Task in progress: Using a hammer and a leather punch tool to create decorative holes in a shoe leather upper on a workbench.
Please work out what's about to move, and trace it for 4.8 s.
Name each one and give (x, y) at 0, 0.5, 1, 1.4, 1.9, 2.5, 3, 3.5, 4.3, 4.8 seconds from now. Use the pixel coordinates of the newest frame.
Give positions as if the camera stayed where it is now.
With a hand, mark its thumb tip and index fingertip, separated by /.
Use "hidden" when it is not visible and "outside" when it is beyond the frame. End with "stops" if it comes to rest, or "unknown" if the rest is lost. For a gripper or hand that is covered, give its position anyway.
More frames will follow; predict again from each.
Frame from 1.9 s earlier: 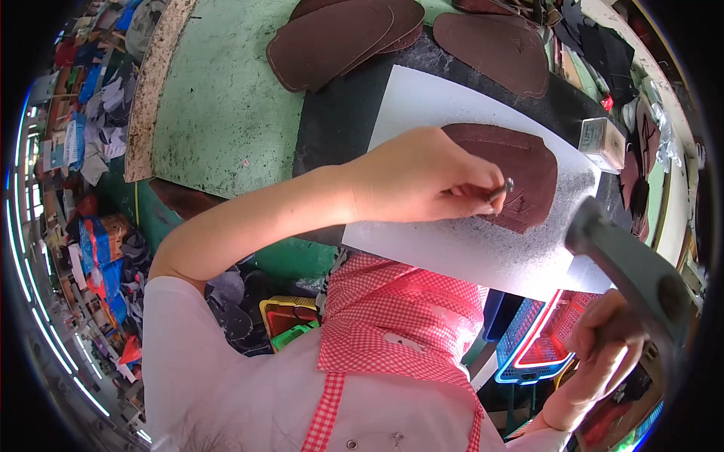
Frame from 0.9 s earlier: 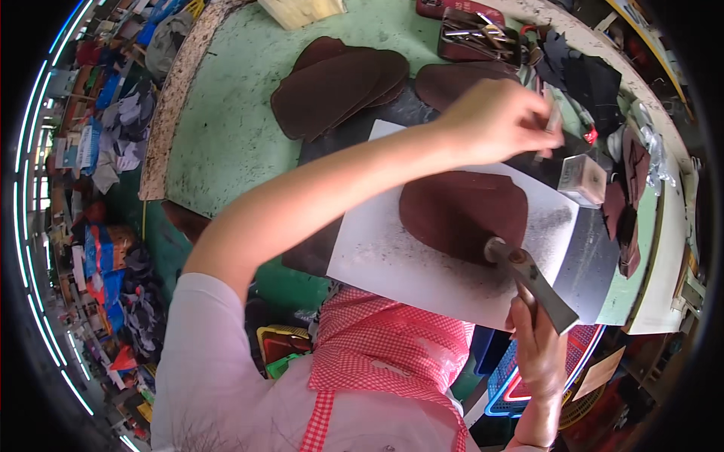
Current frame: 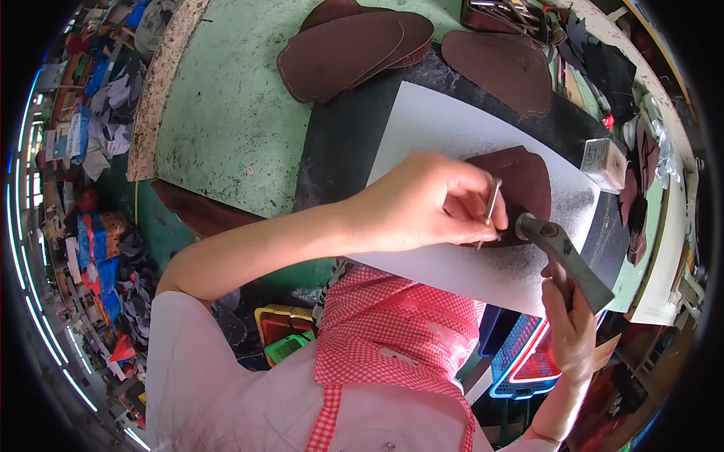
metal cobbler's hammer: (562, 258) (632, 297) (635, 323) (621, 309) (571, 306) (599, 299) (620, 288) (609, 278) (569, 268) (565, 269)
thin metal leather punch: (490, 210) (500, 242) (494, 230) (481, 210) (487, 255) (474, 208) (469, 206) (462, 189) (480, 214) (474, 203)
left hand: (485, 236)/(490, 228) (478, 250)/(486, 240) (475, 246)/(481, 235) (474, 231)/(480, 225) (464, 250)/(476, 238) (457, 236)/(465, 226) (453, 231)/(460, 221) (460, 212)/(463, 208) (459, 227)/(469, 217) (454, 229)/(463, 221)
right hand: (549, 283)/(546, 267) (584, 318)/(589, 299) (582, 346)/(585, 315) (580, 347)/(580, 308) (526, 344)/(543, 301) (571, 343)/(571, 306) (596, 338)/(581, 303) (588, 333)/(567, 318) (548, 315)/(547, 287) (558, 325)/(552, 294)

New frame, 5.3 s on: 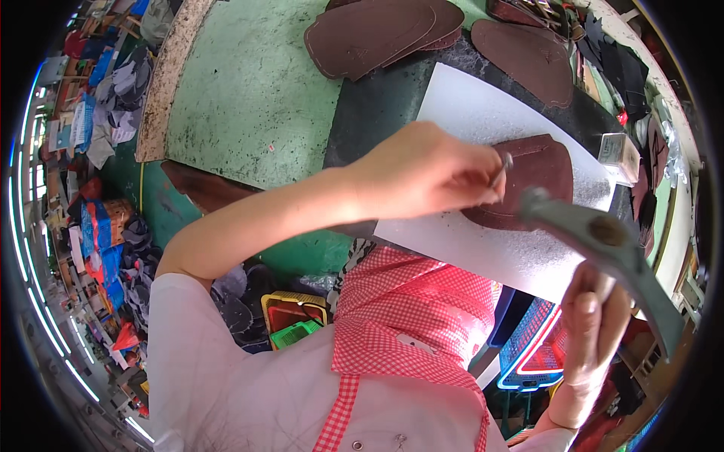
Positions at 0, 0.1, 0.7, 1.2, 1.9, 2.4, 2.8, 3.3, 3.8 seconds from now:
metal cobbler's hammer: (608, 246) (643, 245) (590, 257) (605, 264) (597, 277) (599, 277) (617, 332) (574, 175) (623, 183)
thin metal leather punch: (499, 175) (499, 174) (498, 187) (504, 210) (507, 207) (497, 186) (508, 238) (491, 189) (542, 192)
brown leather shoe upper: (523, 180) (523, 180) (523, 180) (523, 180) (523, 180) (523, 180) (523, 180) (518, 205) (537, 165)
left hand: (483, 202)/(490, 192) (485, 201)/(493, 190) (485, 209)/(491, 202) (488, 229)/(495, 217) (492, 224)/(497, 218) (489, 211)/(491, 205) (482, 242)/(495, 231) (494, 208)/(500, 203) (543, 217)/(547, 208)
right hand: (593, 290)/(582, 275) (613, 297)/(590, 286) (570, 301)/(571, 270) (580, 316)/(587, 281) (578, 320)/(581, 282) (581, 319)/(579, 284) (588, 343)/(583, 315) (553, 211)/(584, 186) (600, 200)/(603, 173)

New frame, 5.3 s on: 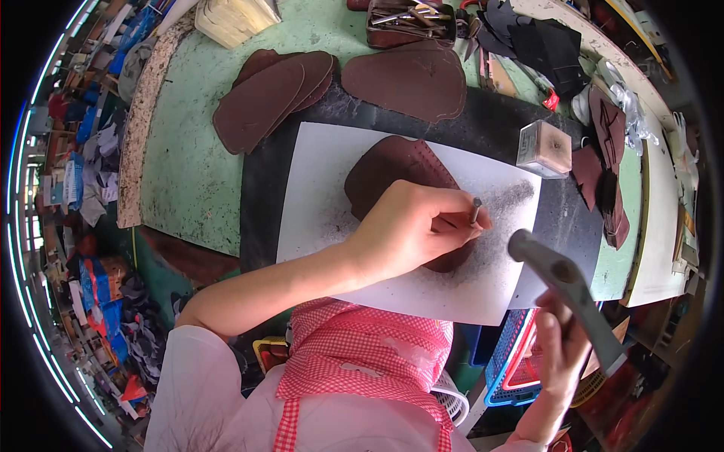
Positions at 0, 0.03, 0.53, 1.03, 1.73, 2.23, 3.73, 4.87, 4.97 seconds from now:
metal cobbler's hammer: (566, 285) (577, 289) (584, 277) (564, 288) (566, 290) (561, 302) (562, 304) (604, 325) (558, 318)
thin metal leather punch: (474, 215) (474, 216) (478, 205) (470, 213) (487, 214) hidden (465, 208) (477, 245) (474, 243)
left hand: (470, 233)/(478, 224) (468, 235)/(475, 225) (475, 230)/(482, 222) (474, 235)/(477, 224) (482, 234)/(489, 229) (480, 255)/(487, 243) (467, 236)/(473, 228) (464, 259)/(469, 248) (462, 262)/(466, 249)
right hand: (541, 316)/(541, 306) (550, 318)/(549, 307) (557, 316)/(550, 295) (543, 320)/(539, 314) (558, 329)/(545, 291) (540, 331)/(546, 327) (551, 343)/(546, 306) (545, 349)/(557, 324) (526, 342)/(539, 335)

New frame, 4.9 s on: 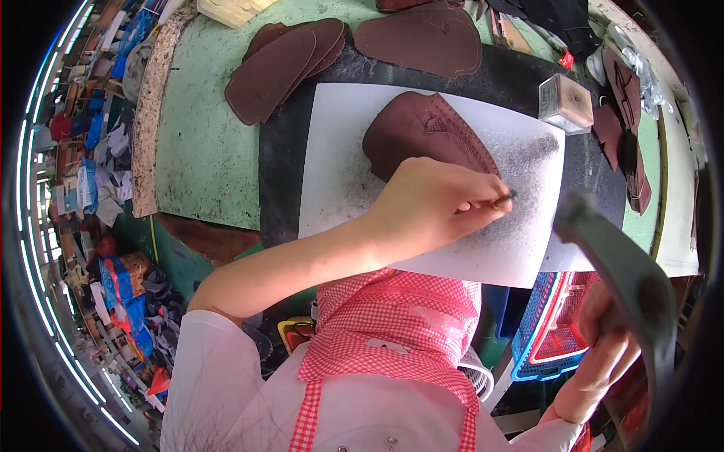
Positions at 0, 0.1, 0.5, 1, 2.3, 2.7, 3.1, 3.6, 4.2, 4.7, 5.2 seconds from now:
metal cobbler's hammer: (633, 282) (588, 277) (629, 265) (629, 262) (659, 267) (661, 262) (659, 268) (579, 221) (683, 234) (651, 207) (661, 220)
thin metal leather punch: (505, 200) (502, 198) (489, 188) (489, 189) (483, 189) (478, 191) (477, 193) (470, 185) (461, 177) (453, 165) (458, 178)
left hand: (492, 215)/(497, 203) (490, 218)/(493, 205) (485, 215)/(491, 201) (482, 215)/(489, 203) (471, 218)/(479, 206) (465, 215)/(472, 204) (461, 207)/(464, 199) (452, 207)/(457, 197) (446, 198)/(449, 191) (439, 192)/(446, 185) (435, 194)/(440, 184)
right hand: (578, 308)/(587, 284) (558, 303)/(570, 296) (619, 313)/(599, 289) (622, 316)/(594, 293) (630, 348)/(594, 322) (634, 338)/(594, 308) (607, 336)/(579, 306) (569, 276)/(564, 286) (667, 336)/(613, 330) (632, 291)/(589, 277) (591, 348)/(574, 286)

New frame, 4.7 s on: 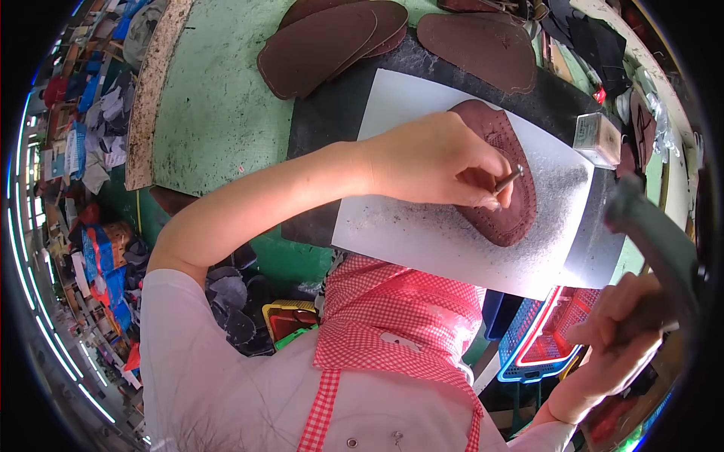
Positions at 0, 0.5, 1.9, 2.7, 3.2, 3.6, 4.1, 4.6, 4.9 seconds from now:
metal cobbler's hammer: (663, 254) (670, 269) (574, 269) (602, 274) (629, 289) (610, 295) (626, 295) (631, 299) (595, 295)
thin metal leather punch: (507, 182) (508, 195) (616, 136) (539, 210) (539, 208) (537, 215) (532, 214) (530, 217) (520, 257)
left hand: (491, 206)/(495, 200) (486, 207)/(490, 198) (608, 140)/(610, 133) (528, 233)/(533, 225) (531, 230)/(536, 224) (528, 238)/(531, 231) (524, 240)/(528, 228) (516, 245)/(522, 233) (511, 251)/(516, 243)
right hand: (642, 316)/(605, 299) (611, 357)/(600, 307) (562, 289)/(557, 281) (588, 311)/(596, 282) (613, 329)/(608, 303) (598, 336)/(607, 301) (610, 335)/(604, 306) (610, 341)/(601, 298) (575, 335)/(574, 310)

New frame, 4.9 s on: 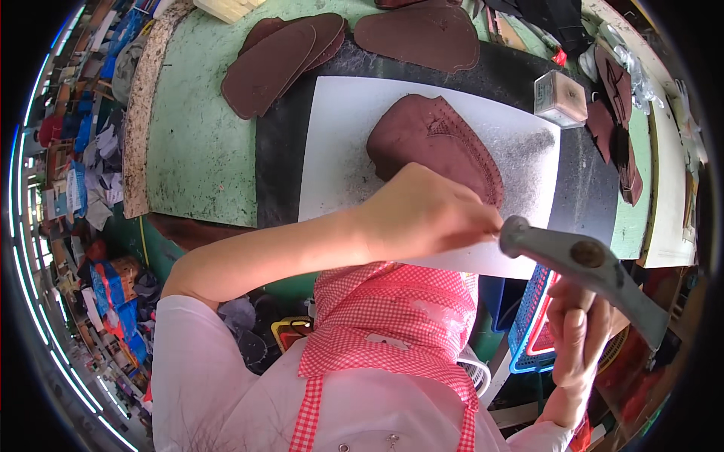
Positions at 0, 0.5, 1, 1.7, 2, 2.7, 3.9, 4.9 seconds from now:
metal cobbler's hammer: (588, 266) (638, 297) (579, 289) (550, 194) (553, 230) (560, 229) (605, 244) (642, 260)
thin metal leather punch: (493, 235) (493, 191) (460, 152) (404, 100) (569, 58) (492, 174) (485, 172) (491, 198)
left hand: (482, 229)/(487, 220) (483, 215)/(487, 212) (472, 237)/(483, 227) (424, 121)/(427, 115) (578, 84)/(575, 76) (490, 206)/(496, 198) (485, 197)/(493, 189) (478, 218)/(487, 204)
right hand: (569, 313)/(568, 287) (601, 345)/(588, 315) (580, 317)/(576, 293) (544, 231)/(538, 210) (543, 257)/(547, 245) (553, 261)/(551, 234) (598, 291)/(589, 254) (623, 293)/(600, 264)

